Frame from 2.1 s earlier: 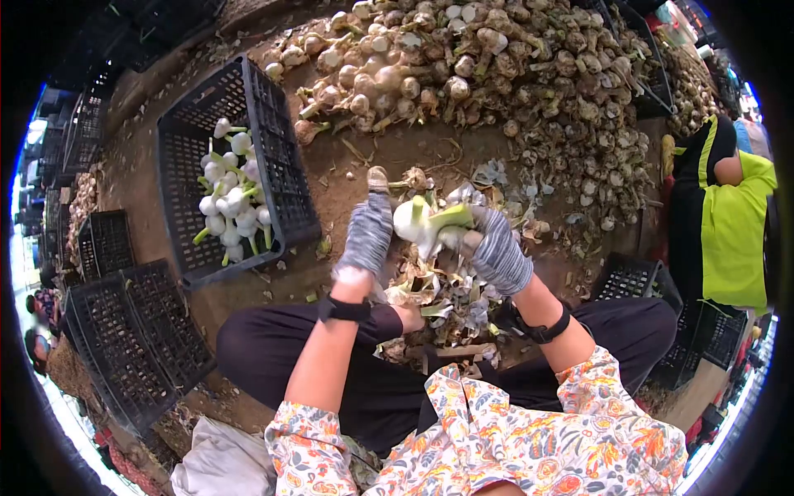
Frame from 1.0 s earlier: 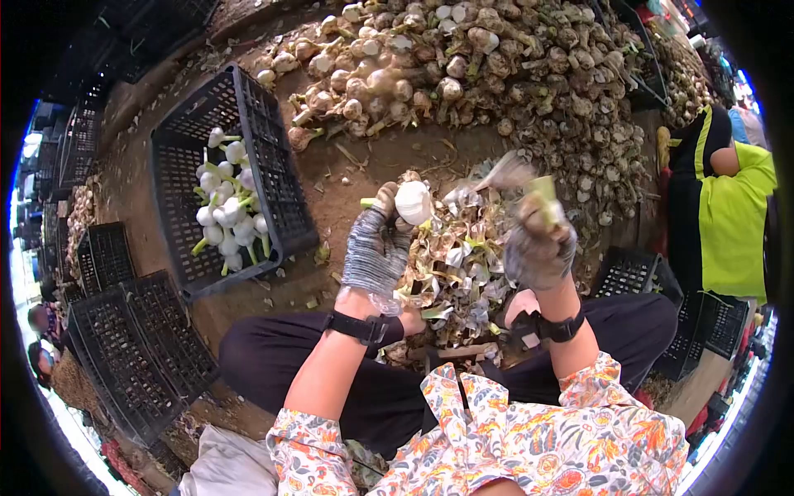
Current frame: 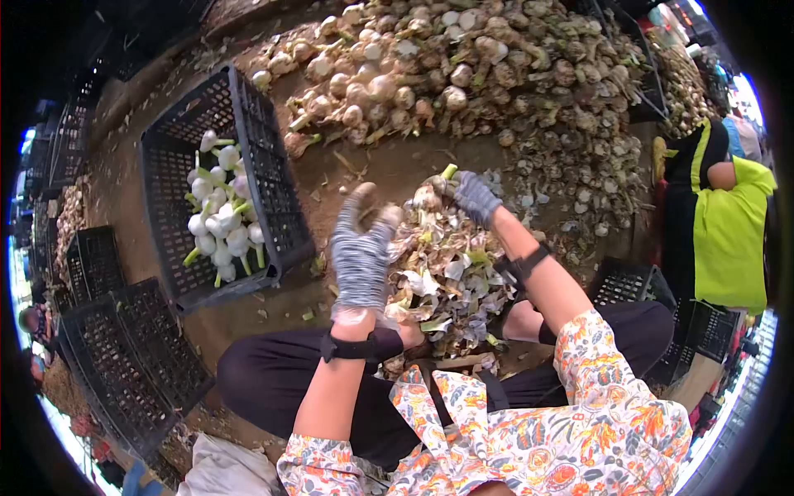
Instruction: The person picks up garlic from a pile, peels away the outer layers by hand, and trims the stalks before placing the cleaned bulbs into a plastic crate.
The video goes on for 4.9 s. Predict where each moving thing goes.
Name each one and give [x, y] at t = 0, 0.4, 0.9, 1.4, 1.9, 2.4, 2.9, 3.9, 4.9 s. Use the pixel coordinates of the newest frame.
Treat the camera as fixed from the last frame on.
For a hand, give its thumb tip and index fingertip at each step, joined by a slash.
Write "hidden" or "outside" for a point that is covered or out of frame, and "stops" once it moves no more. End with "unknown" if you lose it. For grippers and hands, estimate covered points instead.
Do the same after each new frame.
garlic bulb: [428, 196] [464, 224] [447, 243] [448, 227] [456, 224] [468, 258] [443, 213] [183, 231] [183, 231]
garlic bulb: hidden hidden hidden hidden hidden hidden hidden [462, 74] [466, 226]
left hand: [394, 214]/[374, 189] [495, 259]/[471, 205] [444, 207]/[462, 237] [488, 239]/[471, 220] [494, 249]/[481, 217] [504, 279]/[506, 260] [446, 230]/[456, 225] [263, 203]/[289, 190] [489, 253]/[453, 192]
right hand: [432, 184]/[437, 193] [500, 221]/[485, 209] [498, 281]/[494, 252] [487, 260]/[487, 241] [499, 261]/[500, 239] [536, 246]/[521, 248] [506, 268]/[509, 235] [449, 101]/[443, 93] [501, 223]/[493, 195]

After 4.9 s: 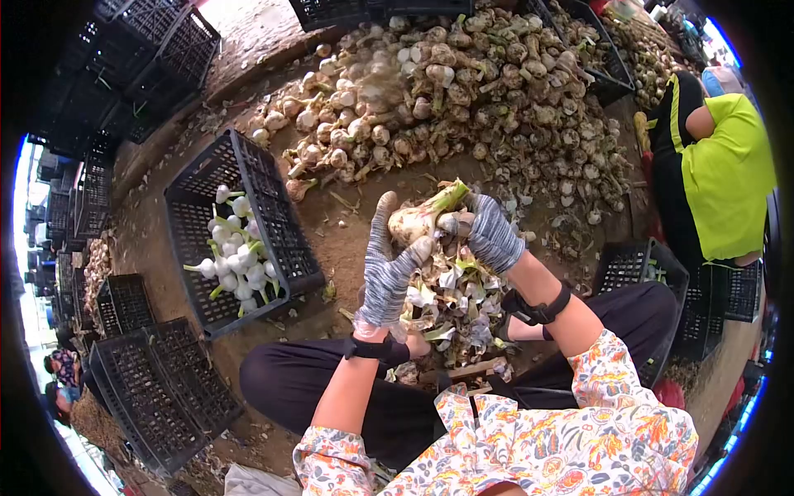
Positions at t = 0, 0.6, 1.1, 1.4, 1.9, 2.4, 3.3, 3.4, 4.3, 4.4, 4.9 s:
garlic bulb: [411, 224] [403, 243] [456, 271] [466, 291] [491, 330] [440, 311] hidden hidden hidden hidden hidden
garlic bulb: hidden hidden hidden hidden hidden hidden [439, 73] [442, 69] [506, 264] [511, 271] [458, 265]
left hand: [425, 240]/[396, 200] [382, 236]/[388, 228] [408, 259]/[440, 247] [450, 309]/[439, 288] [481, 349]/[493, 307] [415, 302]/[435, 283] [376, 199]/[388, 199] [374, 203]/[396, 192] [567, 299]/[555, 251] [563, 304]/[551, 259] [431, 226]/[456, 240]
right hand: [442, 217]/[436, 197] [439, 252]/[433, 238] [495, 251]/[480, 250] [503, 309]/[500, 292] [563, 290]/[529, 291] [531, 335]/[526, 318] [433, 94]/[436, 92] [425, 86]/[426, 80] [507, 250]/[491, 223] [512, 261]/[507, 245] [488, 286]/[490, 276]

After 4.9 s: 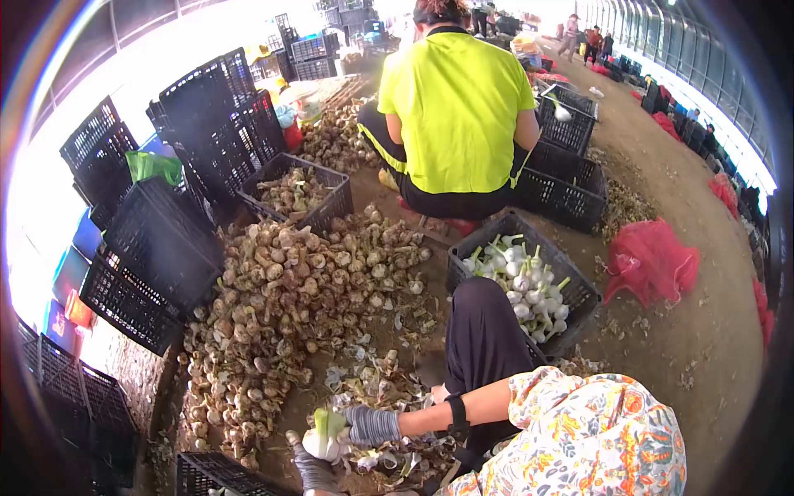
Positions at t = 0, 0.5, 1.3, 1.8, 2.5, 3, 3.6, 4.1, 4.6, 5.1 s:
garlic bulb: [320, 441] [327, 444] [323, 442] [295, 438] hidden hidden hidden hidden hidden hidden
purplish garlic bulb: hidden [262, 365] [262, 365] [262, 365] [262, 365] [262, 365] [266, 384] [278, 450] stops
left hand: [287, 438]/[316, 428] [297, 438]/[313, 429] [301, 450]/[304, 432] [291, 451]/[293, 435] outside/[217, 484] [238, 470]/[244, 461] [263, 456]/[265, 451] [290, 453]/[260, 443] [279, 464]/[263, 446] [259, 455]/[276, 447]
right hand: [339, 439]/[342, 430] [337, 433]/[329, 429] [340, 411]/[329, 411] [363, 418]/[345, 431] [261, 363]/[267, 377] [274, 366]/[278, 375] [261, 375]/[262, 382] [267, 437]/[270, 436] [280, 439]/[274, 435] [296, 455]/[290, 443]

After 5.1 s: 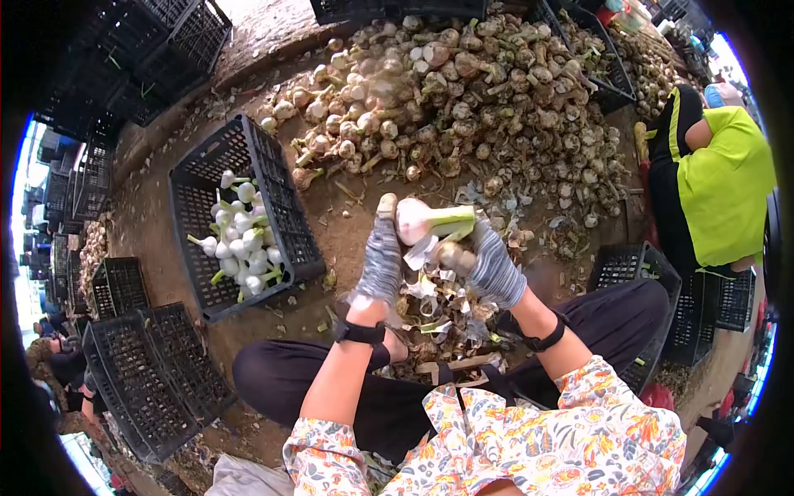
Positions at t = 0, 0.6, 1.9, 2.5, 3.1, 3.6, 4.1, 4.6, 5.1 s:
purplish garlic bulb: [414, 221] [430, 222] [458, 245] [440, 216] [437, 219] [436, 227] [415, 232] [271, 185] hidden
garlic bulb: hidden hidden hidden hidden hidden hidden hidden [497, 185] [468, 203]
left hand: [389, 197]/[419, 209] [438, 224]/[437, 202] [435, 229]/[436, 202] [417, 215]/[412, 218] [418, 219]/[408, 229] [410, 214]/[412, 223] [393, 222]/[390, 235] [267, 213]/[288, 205] [399, 213]/[392, 208]
right hand: [443, 245]/[443, 223] [454, 235]/[451, 210] [477, 263]/[458, 254] [509, 232]/[501, 220] [481, 238]/[484, 227] [481, 262]/[477, 259] [448, 230]/[447, 221] [500, 186]/[510, 183] [474, 197]/[483, 199]

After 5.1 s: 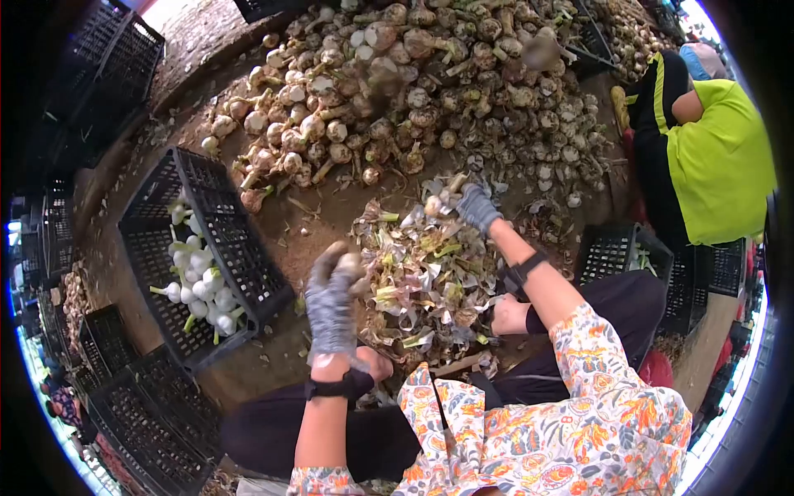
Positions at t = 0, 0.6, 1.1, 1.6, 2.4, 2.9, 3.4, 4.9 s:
garlic bulb: [437, 205] [421, 292] [422, 282] [412, 298] [431, 297] [437, 286] [433, 301] [409, 283]
left hand: [351, 259]/[344, 246] [398, 296]/[418, 264] [434, 310]/[409, 257] [369, 256]/[405, 282] [432, 292]/[425, 279] [425, 293]/[418, 279] [400, 297]/[412, 272] [378, 269]/[384, 277]
right hand: [443, 198]/[453, 198] [456, 287]/[452, 259] [452, 276]/[442, 257] [444, 315]/[441, 296] [461, 305]/[452, 291] [449, 318]/[457, 282] [472, 300]/[459, 279] [437, 279]/[439, 261]

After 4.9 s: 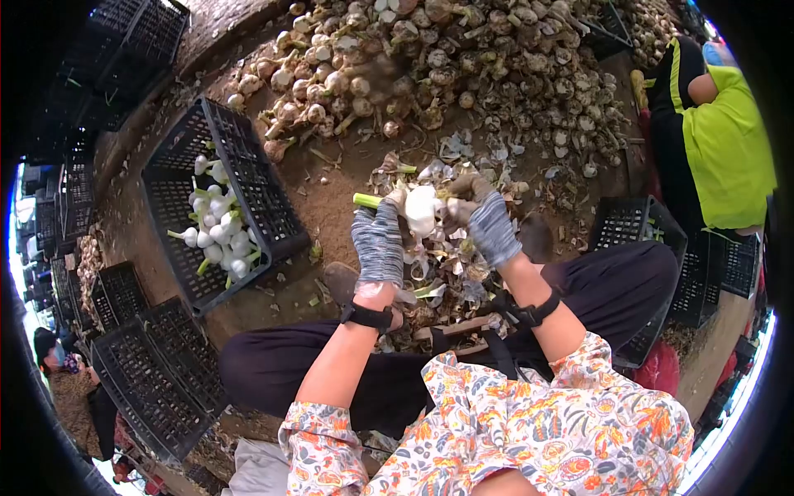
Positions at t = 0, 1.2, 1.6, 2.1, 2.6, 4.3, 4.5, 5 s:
garlic bulb: hidden [429, 129] [403, 173] [424, 180] [447, 198] [480, 200] [465, 198] [469, 197]
left hand: [392, 191]/[397, 202] [290, 176]/[302, 173] [425, 193]/[387, 148] [427, 198]/[413, 158] [424, 188]/[435, 169] [457, 182]/[464, 166] [446, 180]/[455, 165] [454, 199]/[447, 180]
right hand: [449, 207]/[451, 190] [437, 129]/[443, 120] [422, 163]/[421, 156] [454, 175]/[450, 163] [477, 207]/[472, 185] [493, 213]/[490, 190] [503, 216]/[504, 177] [504, 215]/[499, 209]

